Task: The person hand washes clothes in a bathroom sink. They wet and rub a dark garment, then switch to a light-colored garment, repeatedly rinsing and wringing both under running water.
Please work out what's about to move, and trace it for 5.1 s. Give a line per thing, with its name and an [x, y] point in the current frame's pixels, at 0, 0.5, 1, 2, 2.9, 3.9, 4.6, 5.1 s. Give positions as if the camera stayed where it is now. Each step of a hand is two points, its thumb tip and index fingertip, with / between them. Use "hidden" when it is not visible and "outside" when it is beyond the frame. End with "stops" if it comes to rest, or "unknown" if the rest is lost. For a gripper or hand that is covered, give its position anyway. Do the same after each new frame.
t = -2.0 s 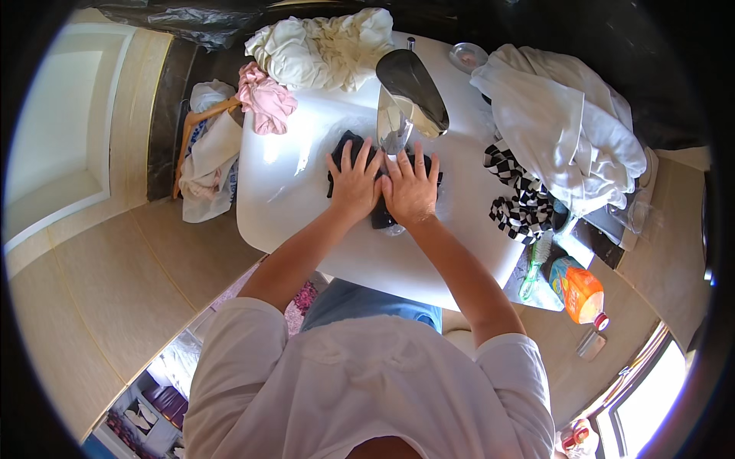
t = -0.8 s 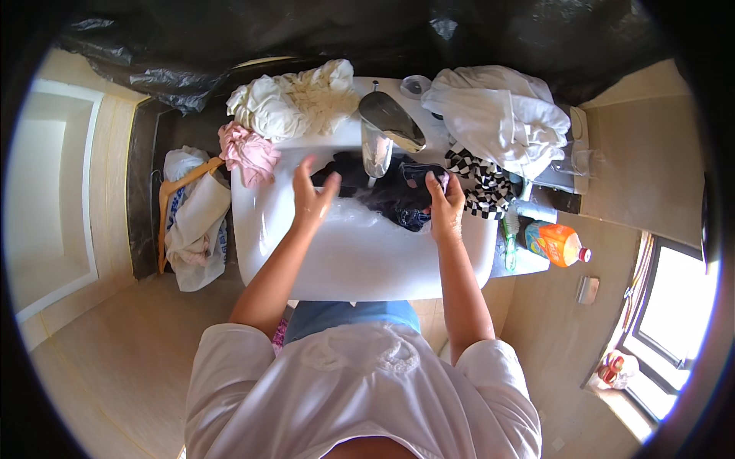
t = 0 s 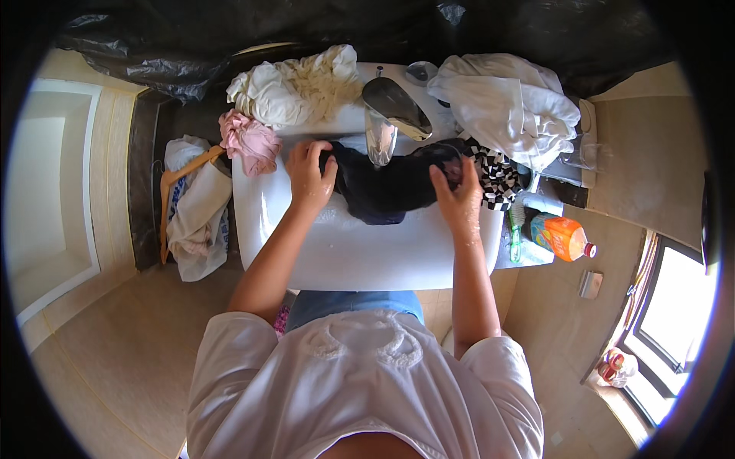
dark navy garment: [388, 184] [364, 183] [370, 190] [370, 192] [373, 185] [369, 178] [322, 171] [364, 182]
left hand: [330, 162]/[325, 148] [367, 190]/[364, 162] [368, 163]/[365, 151] [367, 174]/[363, 156] [362, 180]/[357, 169] [364, 188]/[359, 158] [368, 185]/[366, 167] [354, 186]/[343, 153]
right hand: [431, 170]/[450, 163] [374, 188]/[381, 169] [378, 158]/[383, 142] [362, 173]/[368, 145] [389, 202]/[397, 168] [386, 179]/[396, 153] [370, 164]/[368, 147] [381, 202]/[387, 166]

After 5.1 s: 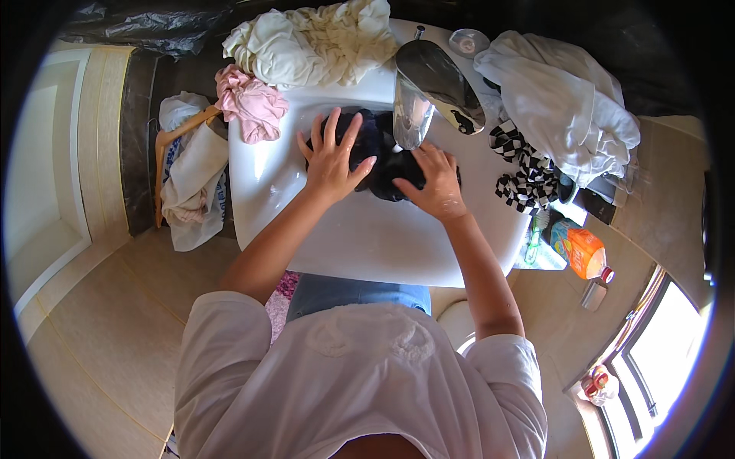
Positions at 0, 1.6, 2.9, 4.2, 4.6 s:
dark navy garment: [382, 158] [375, 151] [391, 159] [385, 169] [373, 186]
left hand: [370, 161]/[362, 122] [382, 148]/[384, 129] [388, 134]/[382, 122] [338, 157]/[352, 144] [330, 157]/[363, 154]
right hand: [400, 183]/[412, 143] [384, 148]/[387, 127] [392, 130]/[406, 118] [365, 174]/[380, 151] [357, 208]/[363, 169]

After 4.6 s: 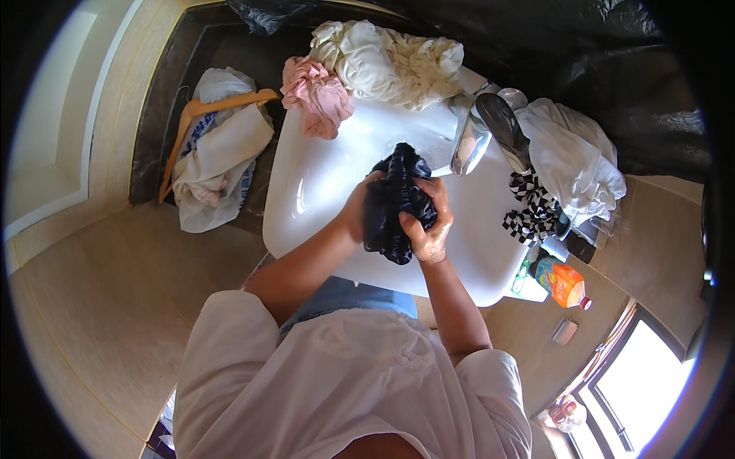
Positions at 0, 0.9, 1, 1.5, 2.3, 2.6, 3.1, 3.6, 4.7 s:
dark navy garment: [397, 202] [408, 163] [407, 167] [413, 170] [400, 67] [384, 67] [399, 76] stops
cream garment: [387, 64] [387, 64] [392, 63] [385, 78] [336, 184] [380, 206] [424, 190] [415, 186] [411, 194]
left hand: [379, 167]/[410, 171] [387, 93]/[395, 59] [385, 92]/[393, 61] [379, 122]/[370, 92] [331, 266]/[318, 258] [380, 265]/[381, 248] [416, 226]/[427, 194] [414, 182]/[414, 167] [410, 178]/[416, 163]
right hand: [404, 216]/[415, 183] [412, 188]/[433, 167] [413, 190]/[432, 170] [419, 187]/[446, 165] [407, 83]/[416, 52] [387, 93]/[406, 55] [462, 195]/[463, 183] [418, 176]/[427, 157] [414, 176]/[425, 158]

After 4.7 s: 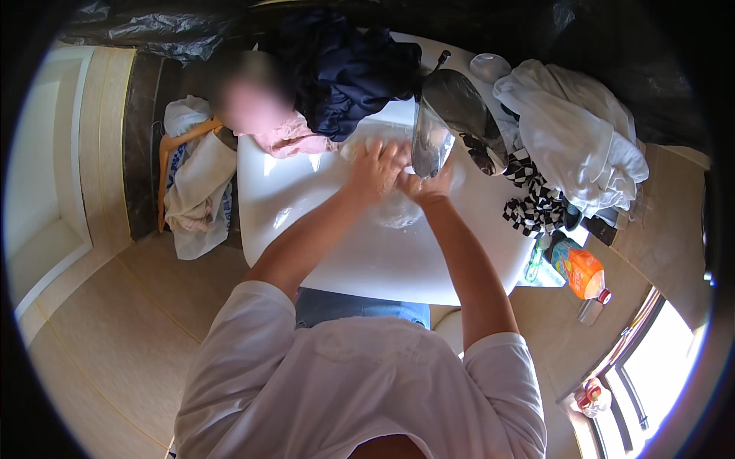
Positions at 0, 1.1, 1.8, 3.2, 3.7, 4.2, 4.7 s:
cream garment: [400, 189] [419, 204] [404, 197] [408, 192] [399, 183] stops
left hand: [397, 171]/[401, 154] [394, 192]/[386, 171] [357, 201]/[363, 183] [399, 173]/[408, 152] [397, 172]/[398, 147] [403, 185]/[403, 157] [407, 175]/[400, 152]
right hand: [402, 168]/[413, 146] [471, 179]/[468, 184] [457, 217]/[464, 215] [424, 168]/[430, 149] [397, 166]/[404, 145] [415, 177]/[422, 163] [399, 163]/[410, 140]

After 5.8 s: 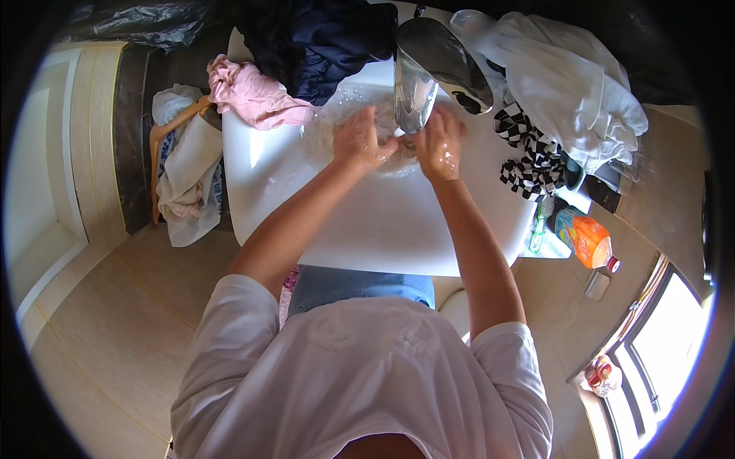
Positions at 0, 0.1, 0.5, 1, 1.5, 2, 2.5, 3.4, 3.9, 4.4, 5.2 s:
cream garment: [394, 151] [388, 160] [424, 165] [472, 163] [446, 179] [392, 151] [387, 150] [384, 157] [413, 174] [402, 181] [391, 164]
left hand: [394, 141]/[376, 110] [394, 148]/[368, 125] [370, 157]/[364, 145] [419, 164]/[413, 140] [342, 161]/[327, 146] [389, 146]/[392, 123] [387, 148]/[389, 124] [378, 138]/[378, 123] [389, 126]/[384, 103] [393, 144]/[393, 118] [387, 155]/[385, 126]
right hand: [411, 134]/[425, 109] [422, 136]/[442, 120] [487, 139]/[489, 133] [547, 168]/[540, 135] [541, 175]/[556, 174] [418, 141]/[424, 119] [391, 140]/[397, 114] [388, 136]/[391, 116] [435, 140]/[440, 125] [391, 138]/[400, 117] [397, 157]/[401, 139]

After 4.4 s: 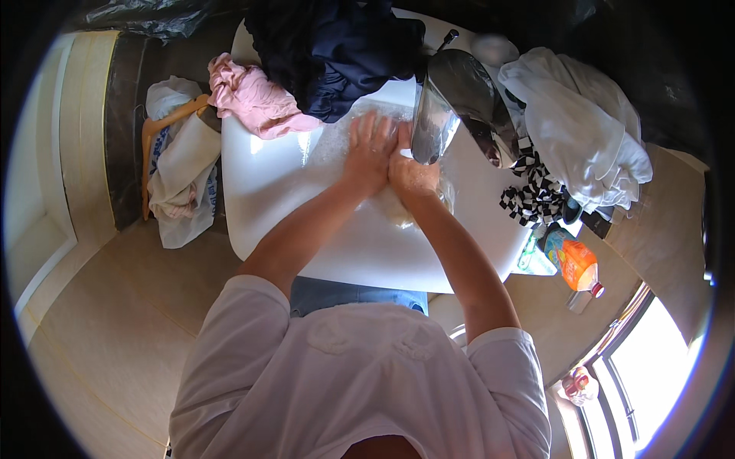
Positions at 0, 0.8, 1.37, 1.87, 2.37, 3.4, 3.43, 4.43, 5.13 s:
cream garment: [400, 193] [390, 175] [389, 165] [379, 170] [403, 184] [336, 145] [336, 145] [365, 184] [395, 189]
left hand: [393, 155]/[395, 129] [387, 166]/[387, 137] [371, 146]/[359, 143] [361, 171]/[346, 162] [338, 174]/[331, 164] [385, 146]/[383, 122] [385, 143]/[382, 120] [383, 139]/[382, 115] [343, 199]/[324, 176]
right hand: [391, 149]/[403, 127] [397, 169]/[402, 151] [420, 158]/[428, 148] [415, 169]/[419, 163] [477, 158]/[479, 160] [389, 133]/[394, 117] [390, 133]/[397, 118] [393, 140]/[408, 114] [470, 198]/[493, 192]

